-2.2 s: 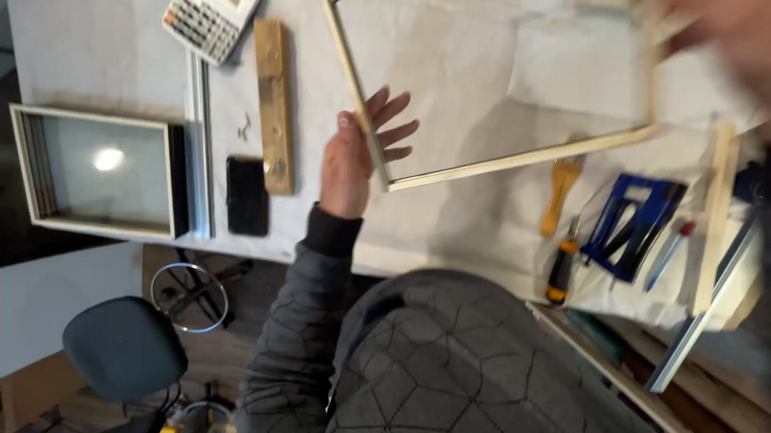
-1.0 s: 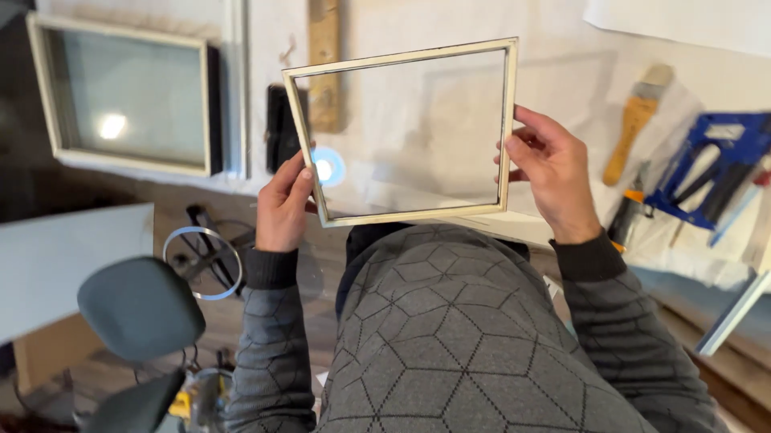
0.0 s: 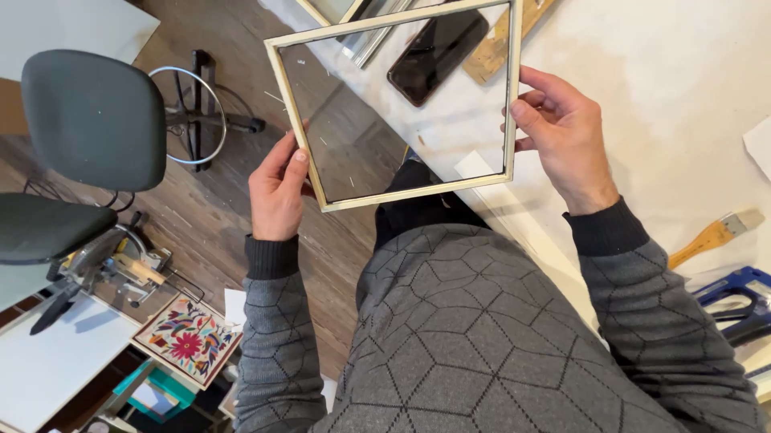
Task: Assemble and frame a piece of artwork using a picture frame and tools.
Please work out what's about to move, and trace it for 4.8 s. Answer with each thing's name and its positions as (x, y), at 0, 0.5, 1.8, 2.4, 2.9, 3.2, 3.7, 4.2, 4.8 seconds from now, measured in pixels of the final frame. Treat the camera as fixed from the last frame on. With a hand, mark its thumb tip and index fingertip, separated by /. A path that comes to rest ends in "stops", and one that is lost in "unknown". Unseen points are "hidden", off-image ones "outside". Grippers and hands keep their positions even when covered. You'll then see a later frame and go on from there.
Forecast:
wooden picture frame with glass: (404, 106) (624, 130) (634, 152) (645, 162) stops
flat brush with yellow handle: (716, 235) (716, 235) (716, 235) (716, 235) (716, 235) (716, 235) (716, 235) (744, 245) (701, 245)
left hand: (304, 151)/(305, 123) (545, 95)/(549, 75) (558, 138)/(579, 94) (485, 178)/(523, 149) (481, 176)/(514, 152) (482, 183)/(517, 154) (512, 175)/(528, 143) (548, 142)/(549, 125) (541, 151)/(555, 142)
right hand: (515, 105)/(518, 68) (689, 196)/(704, 173) (670, 220)/(691, 208) (595, 295)/(630, 272) (599, 294)/(611, 291) (574, 305)/(574, 308) (585, 327)/(577, 325) (720, 274)/(763, 286) outside

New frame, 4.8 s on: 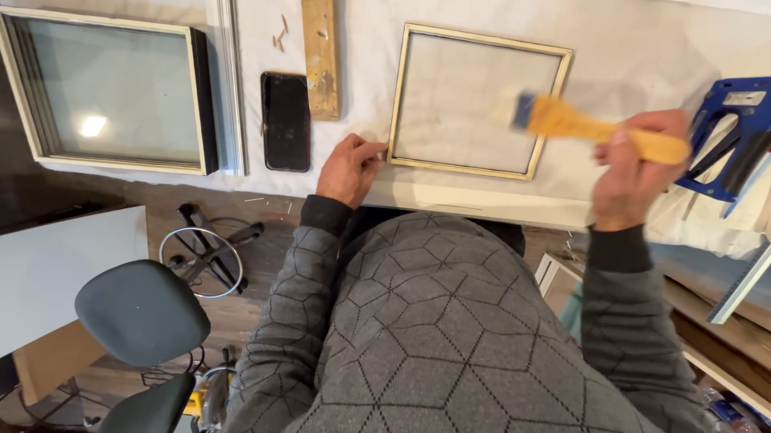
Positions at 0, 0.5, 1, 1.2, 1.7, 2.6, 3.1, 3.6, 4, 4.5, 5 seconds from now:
flat brush with yellow handle: (584, 126) (479, 164) (500, 141) (437, 126) (495, 92) (457, 69) (448, 147) (458, 106) (460, 68) (472, 87) (528, 84)
left hand: (381, 162)/(385, 148) (376, 166)/(382, 149) (375, 111)/(380, 98) (373, 66)/(387, 36) (371, 47)/(379, 13) stops
right hand: (619, 131)/(624, 133) (484, 166)/(487, 162) (488, 136)/(497, 132) (453, 128)/(459, 120) (495, 65)/(497, 64) (449, 73)/(440, 75) (445, 132)/(439, 125) (447, 94)/(456, 79) (466, 41)/(472, 32) (470, 95)/(462, 77) (525, 77)/(519, 60)

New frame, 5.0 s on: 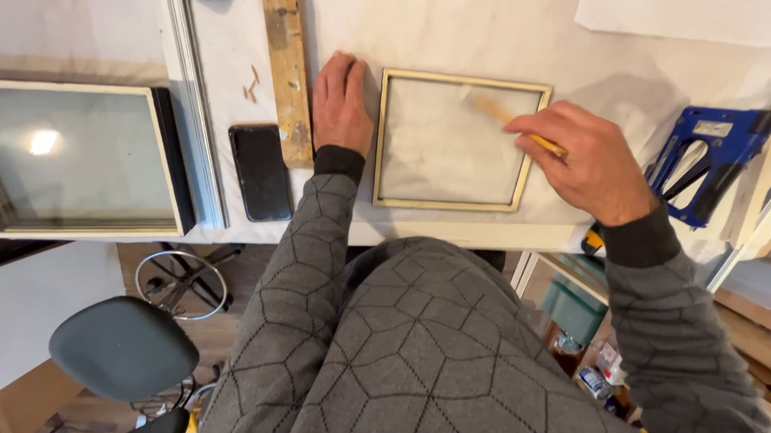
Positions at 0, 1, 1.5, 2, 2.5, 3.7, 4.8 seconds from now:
flat brush with yellow handle: (512, 121) (583, 126) (576, 153) (532, 180) (556, 205) (514, 167) (540, 164)
right hand: (515, 144)/(509, 127) (570, 142)/(568, 132) (568, 154)/(568, 156) (539, 182)/(543, 179) (545, 203)/(558, 199) (517, 160)/(521, 168) (552, 132)/(543, 147)

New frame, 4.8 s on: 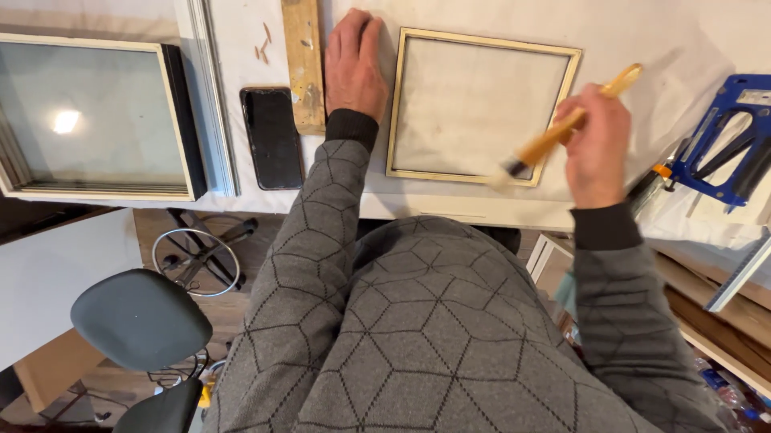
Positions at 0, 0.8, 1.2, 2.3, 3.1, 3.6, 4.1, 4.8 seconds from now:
wooden picture frame with glass: (477, 107) (482, 113) (488, 112) (584, 139) (592, 139) (541, 134) (462, 146) (447, 161)
flat brush with yellow handle: (566, 126) (570, 190) (584, 190) (681, 217) (682, 224) (629, 232) (568, 233) (514, 165)
black smartphone: (272, 137) (276, 139) (284, 162) (427, 135) (433, 141) stops
left hand: (367, 50)/(376, 18) (309, 167)/(242, 141) (315, 190)/(251, 163) (420, 142)/(438, 108) (488, 203)/(482, 168) (441, 201)/(443, 163) (381, 221)/(367, 170) (357, 232)/(348, 184)
right hand: (582, 89)/(571, 108) (547, 158)/(557, 160) (564, 155)/(570, 156) (655, 183)/(659, 179) (664, 197)/(665, 183) (610, 212)/(609, 191) (547, 208)/(545, 189) (524, 182)/(538, 174)

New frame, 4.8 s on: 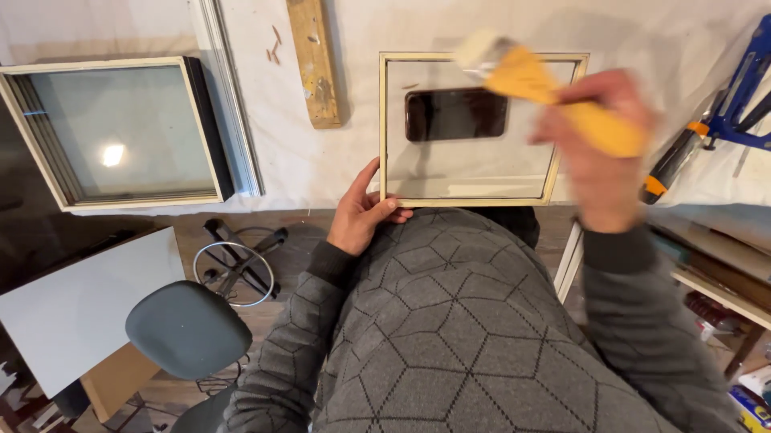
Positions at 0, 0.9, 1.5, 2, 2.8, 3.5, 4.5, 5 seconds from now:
wooden picture frame with glass: (476, 129) (470, 121) (468, 115) (471, 119) (463, 114) (465, 114) (466, 116) (471, 121)
flat brush with yellow handle: (548, 94) (489, 163) (442, 192) (486, 165) (531, 149) (563, 162) (529, 156) (510, 156)
right hand: (561, 109)/(574, 99) (477, 172)/(486, 159) (457, 195)/(449, 171) (487, 188)/(475, 171) (530, 171)/(515, 154) (558, 186)/(537, 165) (533, 173)/(535, 167) (518, 171)/(517, 163)

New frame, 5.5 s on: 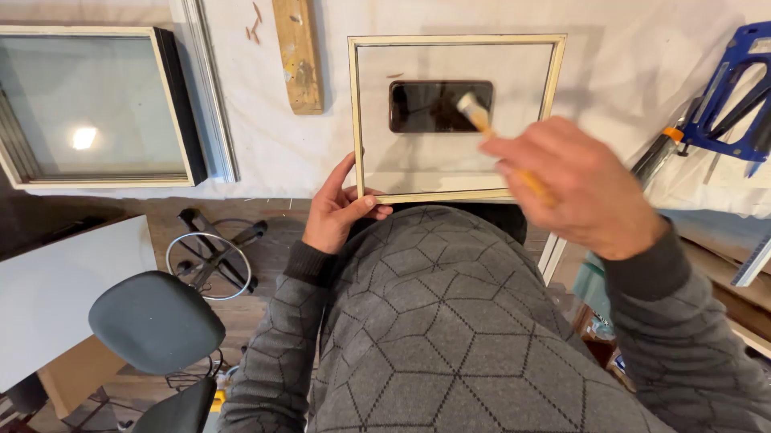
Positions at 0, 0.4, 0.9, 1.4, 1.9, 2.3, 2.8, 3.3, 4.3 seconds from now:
flat brush with yellow handle: (504, 147) (494, 151) (523, 133) (485, 106) (459, 140) (442, 126) (424, 87) (423, 143) (491, 139)
right hand: (514, 163)/(503, 144) (503, 168)/(493, 144) (507, 161)/(496, 134) (491, 142)/(469, 118) (487, 162)/(445, 150) (479, 148)/(435, 138) (434, 94)/(438, 74) (429, 152)/(438, 135) (483, 165)/(478, 149)

